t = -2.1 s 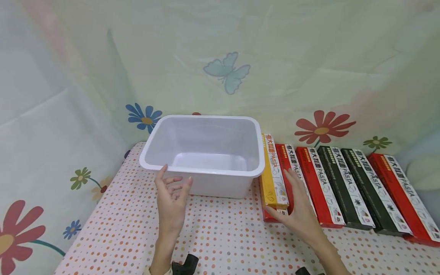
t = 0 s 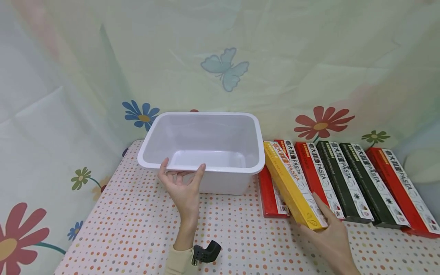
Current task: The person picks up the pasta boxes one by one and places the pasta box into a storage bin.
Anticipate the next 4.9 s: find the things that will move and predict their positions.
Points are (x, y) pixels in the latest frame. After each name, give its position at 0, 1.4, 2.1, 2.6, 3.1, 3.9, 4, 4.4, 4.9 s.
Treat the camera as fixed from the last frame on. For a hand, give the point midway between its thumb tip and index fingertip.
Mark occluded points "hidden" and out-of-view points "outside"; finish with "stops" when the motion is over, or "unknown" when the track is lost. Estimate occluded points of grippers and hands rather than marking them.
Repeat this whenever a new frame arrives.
yellow pasta box: (293, 184) (206, 147) (204, 156) (204, 158) (204, 159) (205, 165) stops
right hand: (316, 207) (240, 147) (231, 154) (230, 155) (232, 158) (234, 146) (240, 144) (285, 155) (288, 189)

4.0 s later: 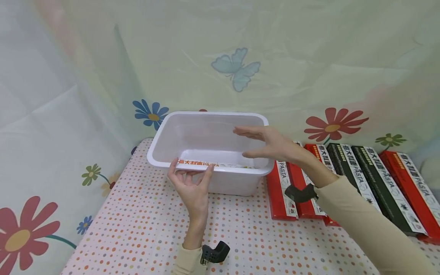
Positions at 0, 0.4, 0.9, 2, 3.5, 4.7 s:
red pasta box: (280, 180) (280, 180) (280, 180) (279, 178) (313, 193) (225, 140)
right hand: (248, 144) (295, 156) (297, 191) (291, 197) (340, 221) (251, 141)

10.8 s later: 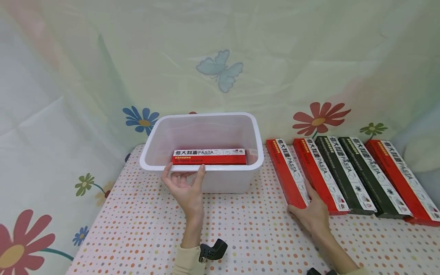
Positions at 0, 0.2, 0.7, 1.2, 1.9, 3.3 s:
red pasta box: (288, 174) (289, 179) (308, 190) (295, 141) (211, 152) (211, 159)
right hand: (309, 193) (311, 197) (336, 209) (327, 161) (244, 148) (237, 157)

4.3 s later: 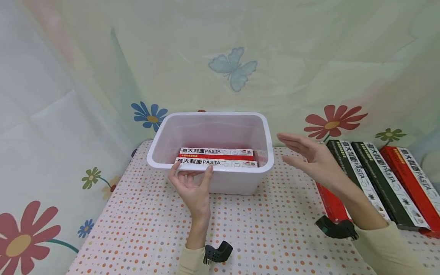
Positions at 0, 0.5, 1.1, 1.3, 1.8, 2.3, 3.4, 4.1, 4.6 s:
red pasta box: (330, 196) (330, 196) (330, 196) (330, 196) (328, 181) (326, 180) (327, 174) (251, 138) (220, 136)
right hand: (290, 147) (349, 177) (345, 192) (348, 193) (345, 195) (342, 198) (351, 194) (289, 150) (249, 137)

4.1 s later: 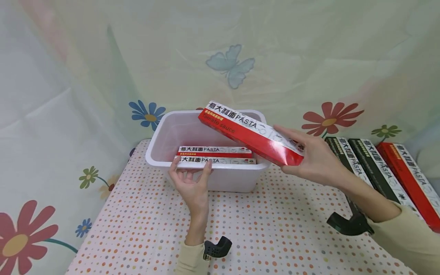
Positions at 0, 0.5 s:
red pasta box: (250, 134) (219, 134)
right hand: (288, 147) (247, 135)

